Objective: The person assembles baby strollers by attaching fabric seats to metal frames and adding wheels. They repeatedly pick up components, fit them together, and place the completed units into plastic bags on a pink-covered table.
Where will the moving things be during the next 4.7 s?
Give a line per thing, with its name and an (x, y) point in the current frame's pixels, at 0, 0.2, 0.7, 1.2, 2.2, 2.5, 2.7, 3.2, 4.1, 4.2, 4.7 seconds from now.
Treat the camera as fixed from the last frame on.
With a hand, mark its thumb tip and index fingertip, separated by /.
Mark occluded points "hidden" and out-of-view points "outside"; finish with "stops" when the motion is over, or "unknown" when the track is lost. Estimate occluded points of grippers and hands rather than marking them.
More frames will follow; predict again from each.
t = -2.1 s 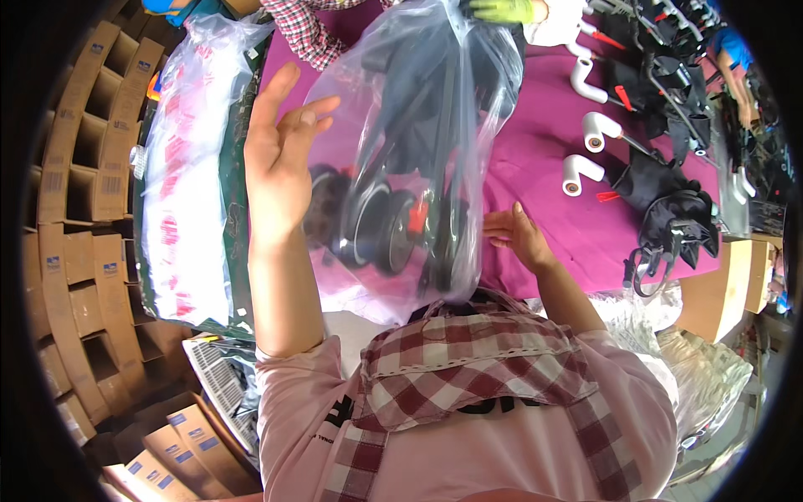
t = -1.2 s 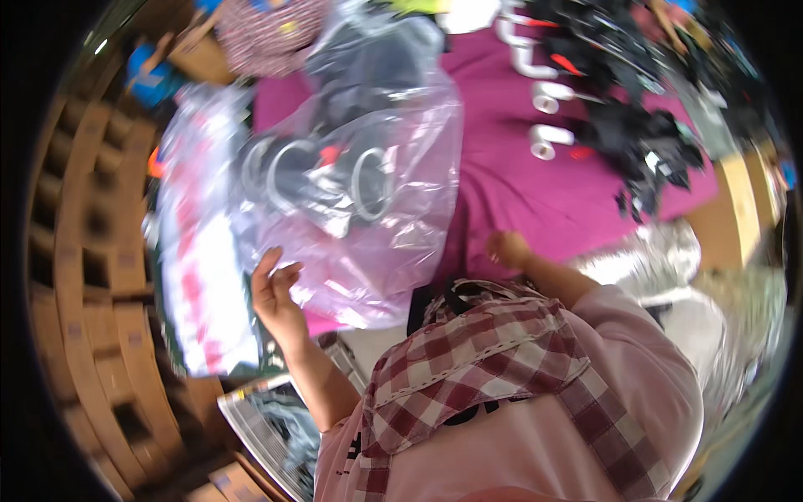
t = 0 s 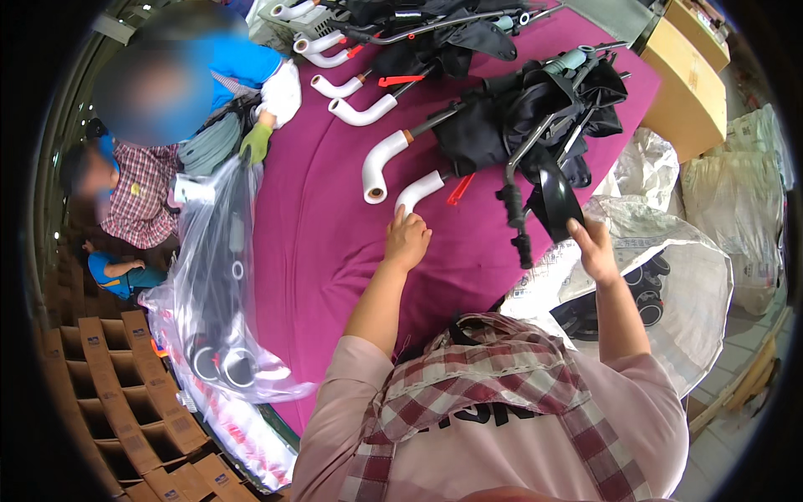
black stroller frame with white handles: (514, 125) (503, 164) (420, 292) (430, 273) (441, 277) (439, 270) (449, 264) (449, 269) (469, 219) (451, 207) (312, 261)
left hand: (431, 233)/(424, 232) (433, 260)/(427, 264) (331, 332)/(339, 328) (367, 266)/(348, 238) (388, 275)/(388, 267) (386, 275)/(385, 269) (392, 291)/(390, 288) (360, 269)/(338, 248) (364, 289)/(372, 278) (350, 270)/(348, 262) (382, 344)/(388, 332)
right hand: (569, 220)/(558, 217) (577, 204)/(570, 204) (369, 384)/(366, 367) (381, 363)/(384, 351) (406, 366)/(413, 355) (405, 368)/(414, 359) (409, 372)/(415, 366) (409, 338)/(403, 336) (610, 168)/(607, 174) (618, 165)/(612, 168) (467, 237)/(475, 250)

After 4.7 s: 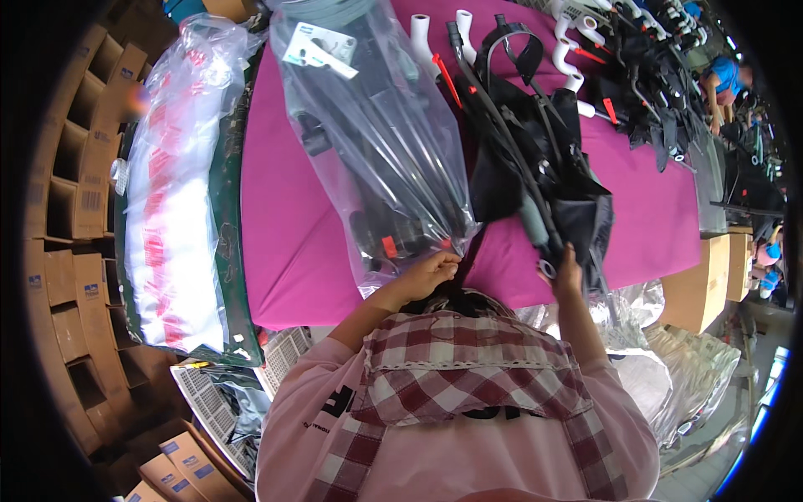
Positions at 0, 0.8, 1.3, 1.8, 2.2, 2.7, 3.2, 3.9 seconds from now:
black stroller frame with white handles: (533, 157) (288, 380) stops
gray-green fabric canopy: hidden (245, 407) (245, 407) (247, 401) (216, 405) (143, 434) (384, 292) (361, 306)
left hand: (455, 269)/(460, 262) (339, 370)/(337, 363) (272, 378)/(261, 380) (239, 352)/(238, 357) (200, 415)/(209, 406) (156, 496)/(130, 463) (158, 285)/(181, 259) (239, 272)/(232, 241)
right hand: (569, 241)/(551, 253) (293, 331)/(283, 326) (229, 331)/(212, 318) (224, 331)/(211, 320) (230, 328)/(214, 319) (271, 332)/(271, 321) (584, 164)/(527, 115) (535, 264)/(514, 239)

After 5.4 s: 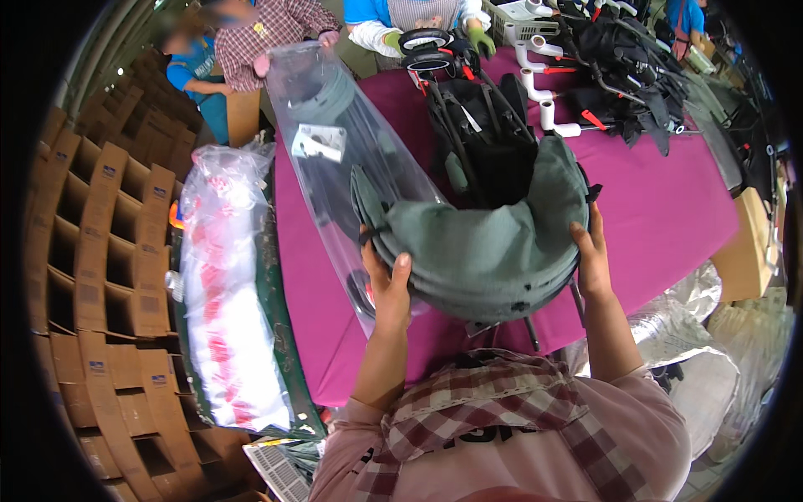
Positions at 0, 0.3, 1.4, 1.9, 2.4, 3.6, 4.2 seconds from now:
black stroller frame with white handles: (483, 144) (483, 144) (483, 144) (483, 144) (498, 202) (460, 197) (460, 197)
gray-green fabric canopy: (477, 251) (491, 251) (474, 110) (436, 114) stops
left hand: (406, 254)/(370, 232) (414, 242)/(376, 220) (424, 97)/(415, 86) (440, 127)/(437, 124) (448, 255)/(457, 256) (607, 307)/(626, 293) (615, 300)/(624, 288)
right hand: (573, 224)/(589, 202) (607, 228)/(635, 195) (494, 66)/(485, 55) (560, 128)/(559, 120) (551, 299)/(551, 312) (657, 352)/(662, 353) (646, 424)/(646, 434)

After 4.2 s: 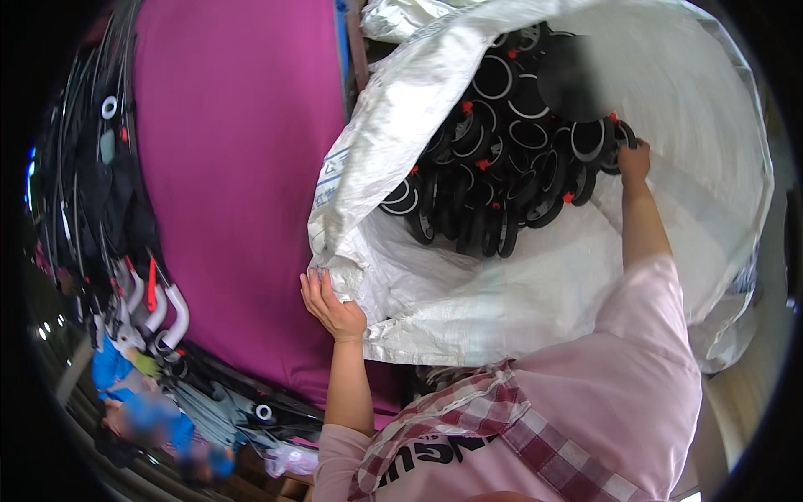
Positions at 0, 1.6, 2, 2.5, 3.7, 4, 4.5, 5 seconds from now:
black double wheel with red tab: (609, 141) (355, 465) (357, 439) stops
clear plastic bag with red print: (357, 461) (357, 461) (357, 461) (357, 461) (367, 458) (381, 460) (377, 454) (397, 462)
left hand: (339, 293)/(325, 271) (361, 455)/(350, 441) (370, 423)/(359, 424) (378, 433)/(372, 432) (380, 438)/(378, 436) (452, 453)/(455, 451) (392, 451)/(393, 465) (447, 443)/(445, 442)
right hand: (619, 141)/(636, 139) (401, 435)/(390, 434) (379, 399)/(370, 377) (402, 416)/(402, 409) (374, 442)/(373, 438) (379, 454)/(382, 451) (377, 450)/(377, 446) (350, 456)/(339, 438)

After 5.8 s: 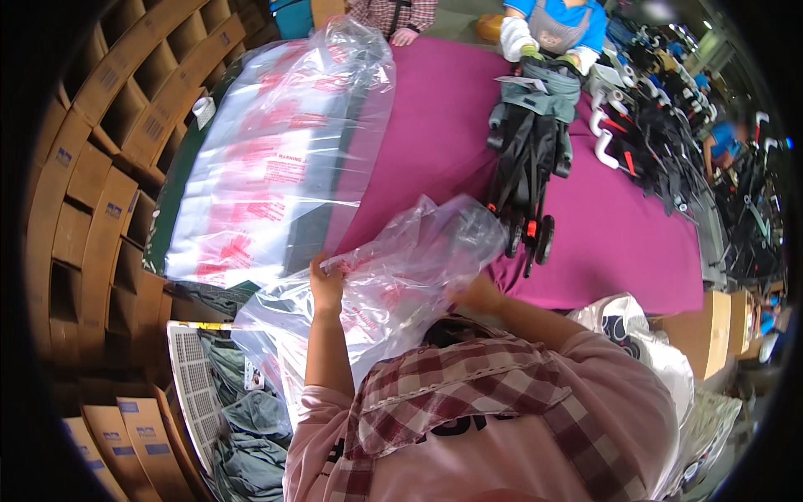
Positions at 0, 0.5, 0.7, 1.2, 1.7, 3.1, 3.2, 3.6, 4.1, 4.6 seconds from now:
clear plastic bag with red print: (370, 289) (388, 257) (377, 274) (372, 307) (353, 304) (367, 291) (354, 283) (318, 316) (400, 261) (420, 260)
left hand: (336, 270)/(323, 250) (381, 313)/(403, 284) (350, 350)/(371, 325) (294, 318)/(281, 311) (312, 337)/(304, 308) (307, 349)/(281, 316) (299, 357)/(270, 327) (245, 357)/(208, 334) (295, 272)/(268, 239) (346, 259)/(331, 222)
right hand: (448, 298)/(447, 295) (376, 329)/(367, 318) (334, 234)/(328, 217) (417, 324)/(410, 309) (342, 282)/(340, 274) (341, 197)/(346, 172) (346, 259)/(335, 232) (390, 321)/(390, 309) (436, 303)/(437, 295) (437, 316)/(436, 308)

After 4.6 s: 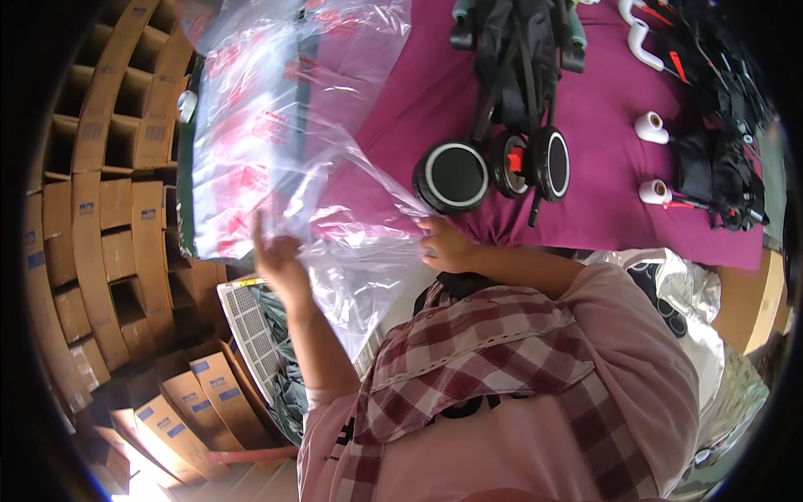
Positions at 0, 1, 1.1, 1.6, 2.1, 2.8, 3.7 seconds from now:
black double wheel with red tab: (452, 176) (447, 196) (430, 193) (480, 161) (465, 169) stops
black double wheel with red tab: (532, 163) (519, 166) (523, 167) (529, 180) (541, 162) stops
clear plastic bag with red print: (345, 238) (384, 234) (376, 239) (406, 211) (397, 237) (346, 307) (366, 257)
left hand: (289, 243)/(268, 212) (440, 202)/(428, 196) (419, 199)/(410, 201) (500, 169)/(480, 144) (467, 205)/(455, 176) (317, 335)/(306, 324) (297, 240)/(288, 210)
right hand: (425, 260)/(425, 251) (519, 193)/(547, 153) (506, 188)/(534, 143) (528, 207)/(546, 177) (495, 214)/(495, 176) (307, 301)/(302, 291) (445, 284)/(447, 271)

